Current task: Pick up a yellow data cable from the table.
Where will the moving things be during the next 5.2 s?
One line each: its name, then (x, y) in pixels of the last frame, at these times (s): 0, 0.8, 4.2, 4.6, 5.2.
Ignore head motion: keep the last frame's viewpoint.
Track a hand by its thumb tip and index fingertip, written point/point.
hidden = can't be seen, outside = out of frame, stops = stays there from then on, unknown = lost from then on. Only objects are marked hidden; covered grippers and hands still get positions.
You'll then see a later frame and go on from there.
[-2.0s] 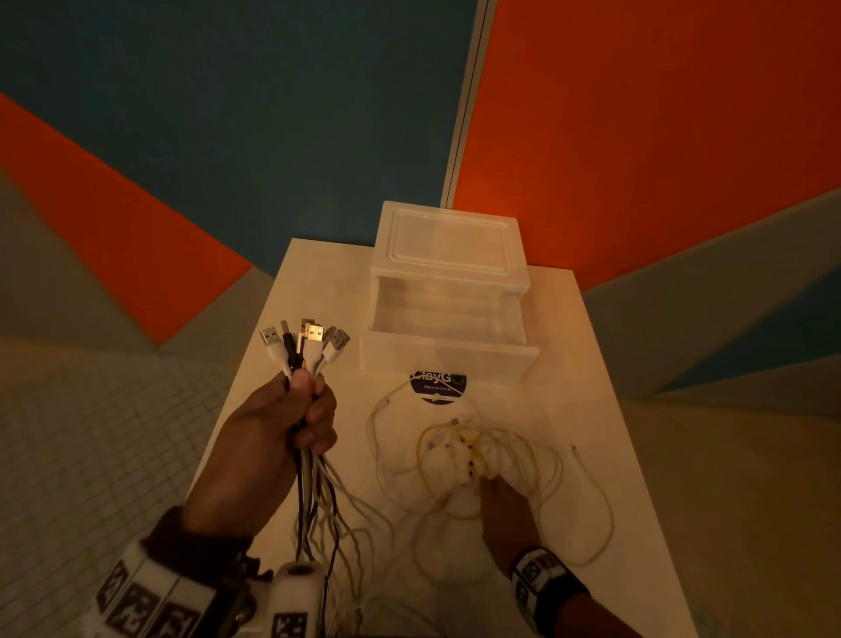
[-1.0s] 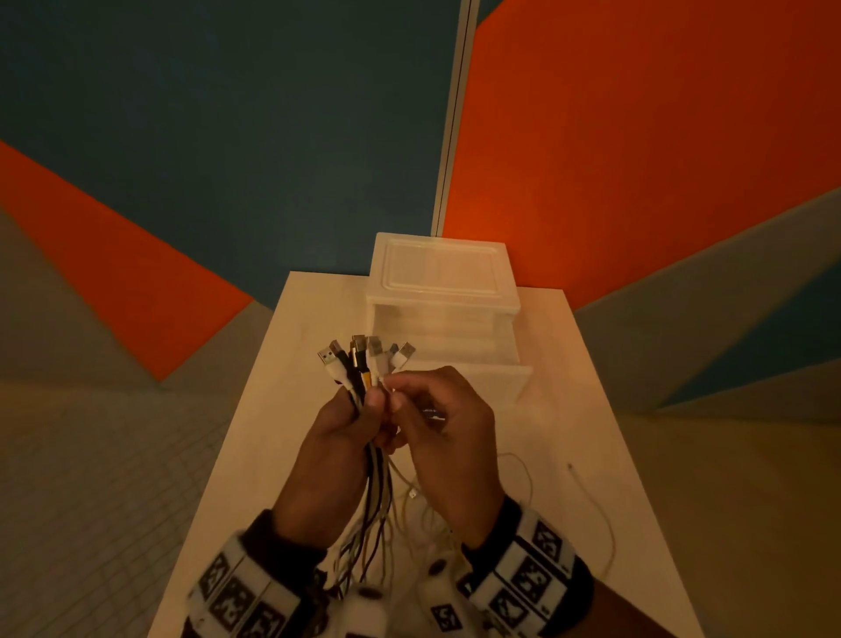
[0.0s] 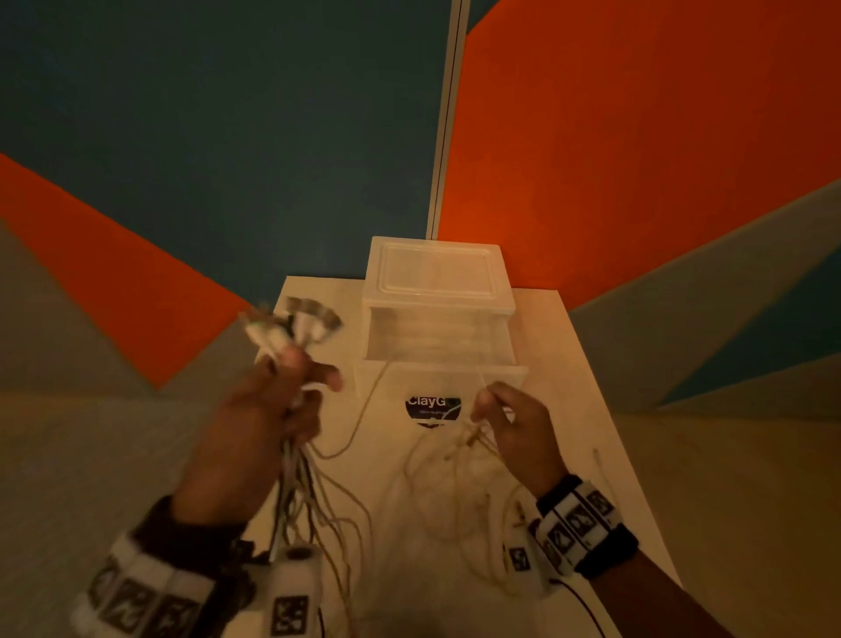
bundle of data cables: (294, 460) (244, 417) (255, 521) (260, 507) (266, 488)
white data cable: (368, 401) (369, 413) (348, 542) (350, 532) (353, 515)
left hand: (298, 351)/(319, 366) (209, 290)/(232, 310) (295, 410)/(329, 440) unknown
right hand: (484, 394)/(478, 417) (491, 498)/(485, 508) (413, 609)/(413, 630) unknown

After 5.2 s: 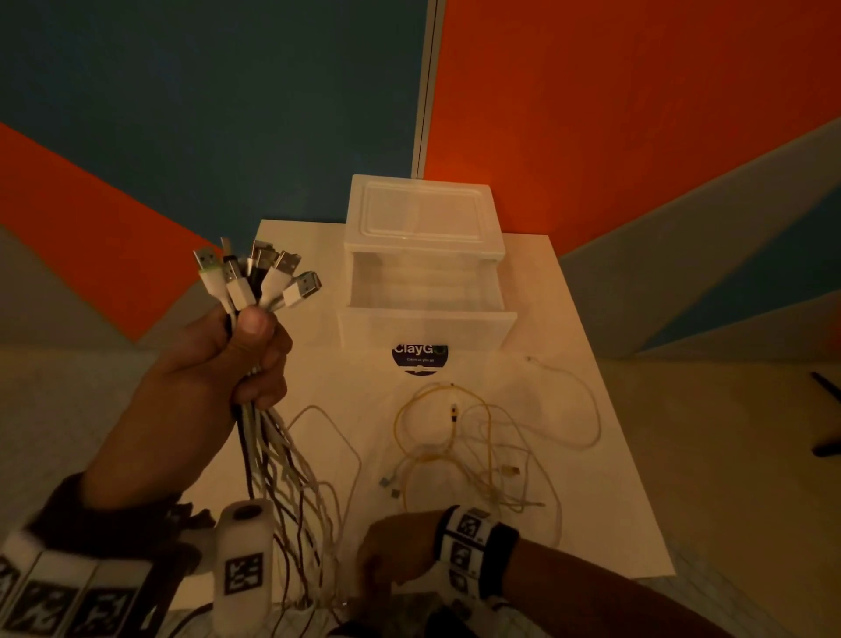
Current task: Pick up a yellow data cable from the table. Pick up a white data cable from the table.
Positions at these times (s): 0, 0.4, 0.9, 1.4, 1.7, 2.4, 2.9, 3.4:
bundle of data cables: (241, 439) (245, 427) (325, 405) (346, 406) (352, 408) (287, 380) (357, 393) (284, 379)
yellow data cable: (440, 434) (440, 434) (416, 401) (384, 385) (391, 401) (396, 413) (377, 344) (382, 362)

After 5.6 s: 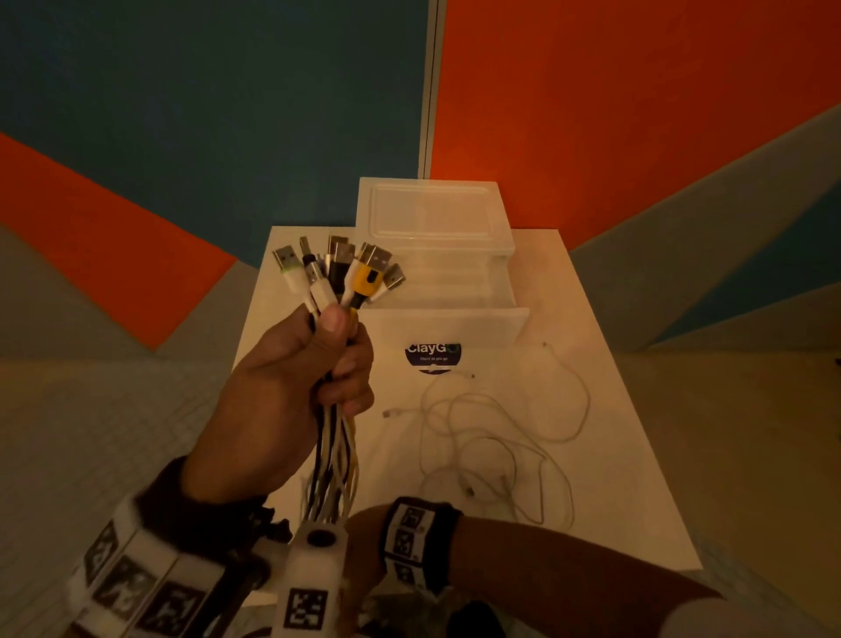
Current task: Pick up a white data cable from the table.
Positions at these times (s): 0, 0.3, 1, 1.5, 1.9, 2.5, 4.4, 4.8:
bundle of data cables: hidden hidden (323, 406) (364, 388) (367, 388) (313, 375) (304, 412) (323, 412)
yellow data cable: hidden hidden (346, 433) (382, 437) (388, 446) (346, 422) (345, 467) (347, 483)
white data cable: (506, 421) (465, 402) (423, 382) (408, 406) (413, 408) (434, 386) (406, 452) (332, 468)

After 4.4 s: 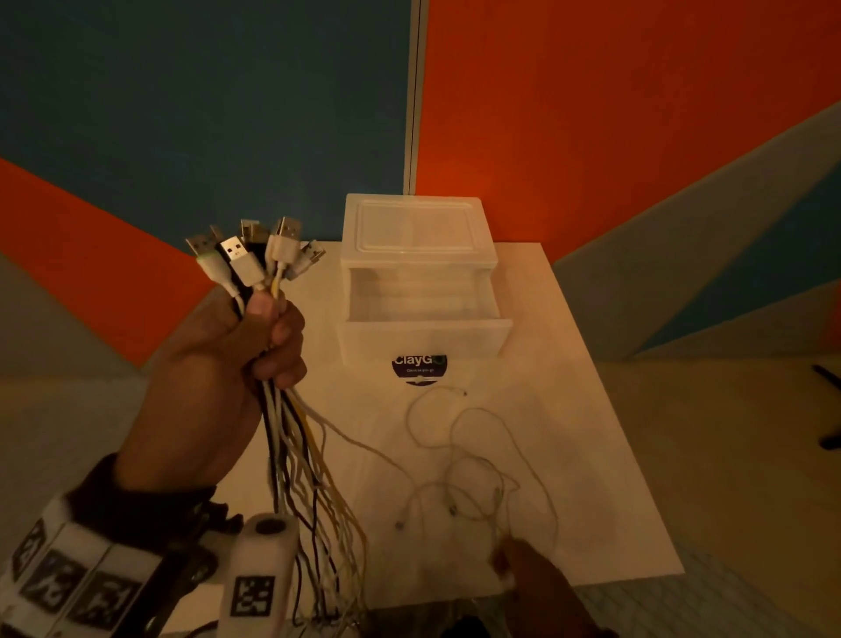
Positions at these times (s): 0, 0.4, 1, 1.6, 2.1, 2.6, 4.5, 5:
bundle of data cables: (284, 421) (303, 421) (293, 431) (351, 421) (356, 421) (329, 420) (323, 428) (270, 443)
yellow data cable: (323, 474) (326, 490) (330, 511) (371, 480) (374, 485) (359, 484) (362, 500) hidden
white data cable: (388, 460) (310, 475) hidden hidden hidden hidden hidden hidden
white data cable: (460, 487) (460, 487) (417, 450) (430, 410) (408, 463) (405, 413) (410, 445) hidden
white data cable: (513, 441) (513, 441) (513, 441) (513, 441) (513, 441) (513, 441) (513, 441) (465, 404)
left hand: (267, 297)/(280, 318) (312, 310)/(318, 334) (291, 320)/(302, 338) (356, 328)/(365, 342) (352, 333)/(382, 339) (300, 316)/(314, 335) (311, 319)/(320, 347) (249, 337)/(263, 359)

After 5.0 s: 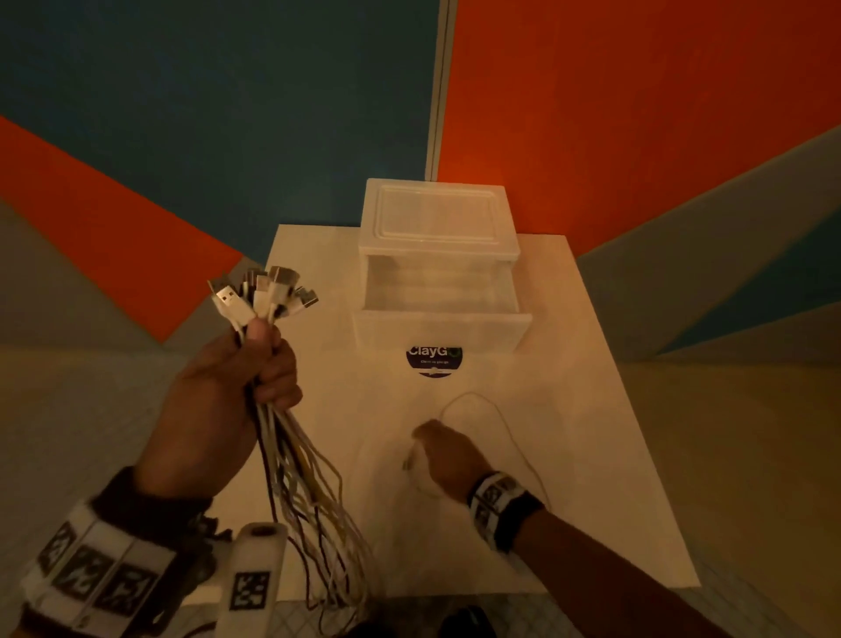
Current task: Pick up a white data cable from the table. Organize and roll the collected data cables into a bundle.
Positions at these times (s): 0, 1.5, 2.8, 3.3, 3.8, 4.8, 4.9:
bundle of data cables: (279, 434) (324, 402) (354, 391) (307, 373) (380, 384) (480, 315) (478, 308)
white data cable: (480, 401) (399, 369) (412, 387) (386, 424) (465, 504) hidden hidden
left hand: (261, 324)/(274, 348) (321, 310)/(327, 334) (337, 296)/(354, 321) (265, 253)/(286, 277) (373, 238)/(390, 275) (361, 387)/(341, 420) (365, 372)/(333, 341)
right hand: (428, 451)/(412, 435) (426, 374)/(418, 366) (436, 409)/(429, 430) (649, 580)/(670, 585) (515, 449)/(505, 457) (502, 312)/(519, 355) (501, 302)/(521, 343)

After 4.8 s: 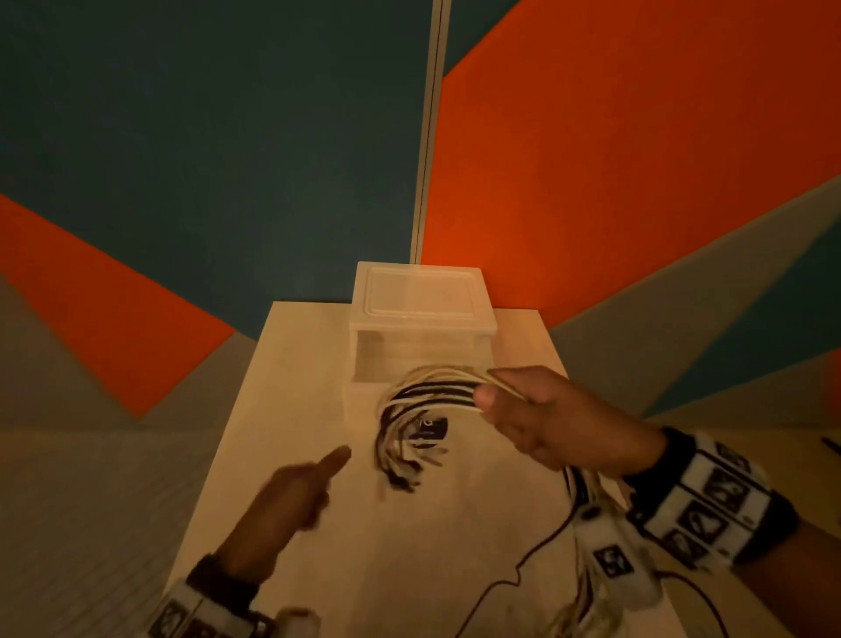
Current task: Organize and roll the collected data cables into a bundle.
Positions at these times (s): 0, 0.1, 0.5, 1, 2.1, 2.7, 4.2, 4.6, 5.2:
bundle of data cables: (460, 388) (458, 382) (474, 336) (451, 357) (410, 467) (417, 489) (373, 430) (386, 425) (421, 471)
left hand: (357, 455)/(335, 489) (363, 439)/(331, 413) (446, 429)/(433, 438) (366, 382)/(355, 422) (464, 437)/(429, 446) (457, 476)/(453, 476) (428, 408)/(407, 406) (444, 400)/(427, 417) (445, 493)/(460, 459)
right hand: (477, 385)/(494, 422) (476, 377)/(494, 411) (511, 319)/(524, 359) (520, 379)/(515, 389) (446, 527)/(462, 526) (434, 453)/(461, 415) (455, 558)/(442, 524) (471, 492)/(456, 482) (438, 456)/(441, 398)

